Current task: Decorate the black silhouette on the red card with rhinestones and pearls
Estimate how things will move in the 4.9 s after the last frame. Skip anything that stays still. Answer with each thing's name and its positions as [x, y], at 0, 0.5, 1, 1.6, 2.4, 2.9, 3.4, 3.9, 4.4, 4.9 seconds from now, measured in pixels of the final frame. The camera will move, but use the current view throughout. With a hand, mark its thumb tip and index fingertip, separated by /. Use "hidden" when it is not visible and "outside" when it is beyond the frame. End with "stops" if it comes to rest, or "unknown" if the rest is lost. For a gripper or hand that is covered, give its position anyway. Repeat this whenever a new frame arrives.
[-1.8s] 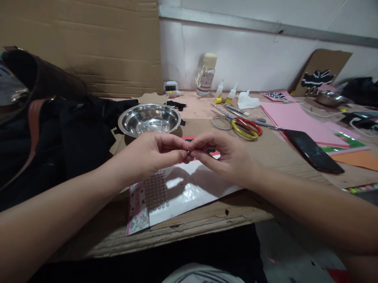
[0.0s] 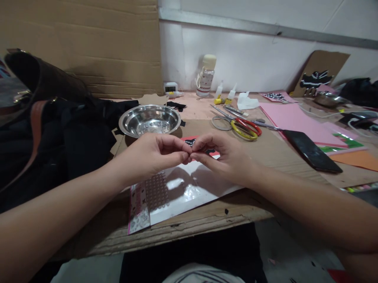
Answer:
right hand: [191, 156]/[193, 154] [190, 156]/[192, 152] [189, 157]/[190, 152] [192, 156]/[190, 152] [193, 155]/[193, 153] [191, 158]/[191, 156] [191, 159]/[191, 156] [190, 154]/[191, 152] [191, 153]/[189, 152] [186, 162]/[185, 159]

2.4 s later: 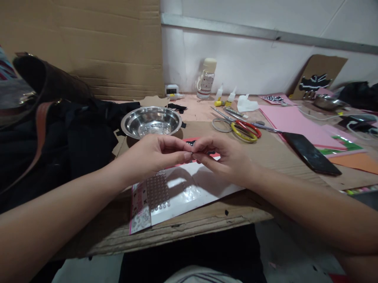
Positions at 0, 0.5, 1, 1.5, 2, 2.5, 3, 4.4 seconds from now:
left hand: [195, 157]/[194, 156] [194, 159]/[193, 159] [193, 160]/[194, 161] [194, 156]/[191, 157] [192, 155]/[191, 156] [190, 161]/[189, 164] [192, 154]/[190, 155] [194, 151]/[192, 154]
right hand: [194, 156]/[193, 155] [192, 160]/[192, 157] [191, 161]/[192, 158] [191, 155]/[192, 153] [192, 154]/[190, 154] [187, 163]/[186, 160] [190, 155]/[189, 150] [194, 152]/[189, 150]

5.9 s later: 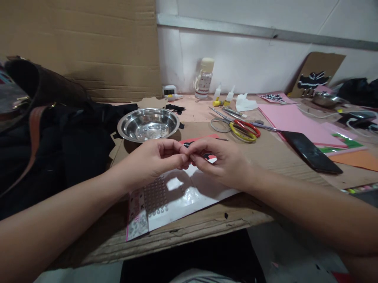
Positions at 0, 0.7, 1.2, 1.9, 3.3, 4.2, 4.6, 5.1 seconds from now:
left hand: [192, 160]/[191, 161] [193, 157]/[190, 158] [191, 160]/[191, 164] [154, 121]/[151, 125] [153, 129]/[151, 128] [186, 157]/[188, 159] [184, 155]/[184, 161] [183, 155]/[186, 162]
right hand: [190, 158]/[185, 158] [191, 158]/[186, 158] [191, 158]/[184, 159] [192, 145]/[189, 146] [193, 153]/[187, 153] [188, 151]/[188, 151] [187, 156]/[186, 155] [188, 155]/[185, 156]

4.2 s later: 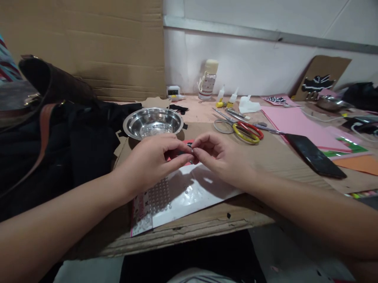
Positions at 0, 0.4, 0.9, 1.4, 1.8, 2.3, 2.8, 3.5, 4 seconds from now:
left hand: [190, 156]/[192, 158] [188, 154]/[188, 161] [188, 155]/[190, 161] [190, 153]/[193, 160] [193, 151]/[190, 164] [193, 152]/[193, 168] [193, 154]/[192, 167] [194, 158]/[191, 169] [192, 155]/[192, 164]
right hand: [192, 151]/[192, 150] [192, 155]/[191, 154] [192, 154]/[189, 155] [192, 154]/[191, 153] [191, 153]/[189, 152] [192, 154]/[191, 156] stops

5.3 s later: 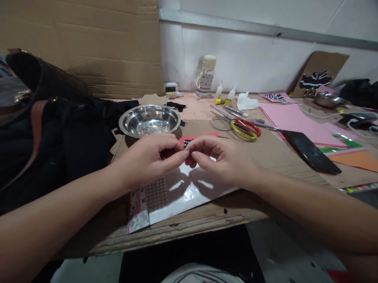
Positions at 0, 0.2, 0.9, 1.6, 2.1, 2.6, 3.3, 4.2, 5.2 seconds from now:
small silver rhinestone: [189, 152] [189, 152] [190, 155] [189, 155] [189, 152] [189, 148] [188, 152] [190, 155] [181, 140]
left hand: [188, 154]/[182, 164] [187, 153]/[181, 164] [190, 158]/[184, 166] [186, 155]/[180, 167] [188, 155]/[187, 165] [187, 151]/[183, 152] [189, 152]/[183, 152] [191, 159]/[184, 159] [180, 143]/[181, 148]
right hand: [191, 157]/[186, 156] [187, 157]/[185, 155] [191, 156]/[187, 159] [190, 157]/[184, 158] [189, 154]/[187, 155] [189, 152]/[190, 153] [186, 157]/[188, 158] [192, 158]/[188, 164] [191, 150]/[180, 149]

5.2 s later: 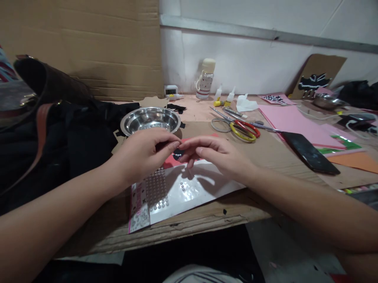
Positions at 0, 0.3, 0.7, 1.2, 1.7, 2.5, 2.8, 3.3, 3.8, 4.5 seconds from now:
small silver rhinestone: [181, 141] [181, 143] [182, 144] [187, 150] [189, 157] hidden hidden hidden hidden hidden
left hand: [180, 144]/[181, 150] [180, 145]/[181, 150] [180, 145]/[181, 151] [185, 149]/[182, 157] [189, 157]/[183, 163] [176, 170]/[172, 168] [172, 172]/[170, 172] [173, 171]/[170, 170] [172, 174]/[169, 172] [178, 163]/[174, 157]
right hand: [191, 152]/[180, 151] [186, 152]/[184, 154] [190, 153]/[186, 157] [187, 152]/[187, 145] [187, 158]/[185, 157] [187, 168]/[183, 171] [183, 176]/[182, 178] [183, 179]/[184, 183] [187, 178]/[185, 184] [188, 171]/[180, 174]

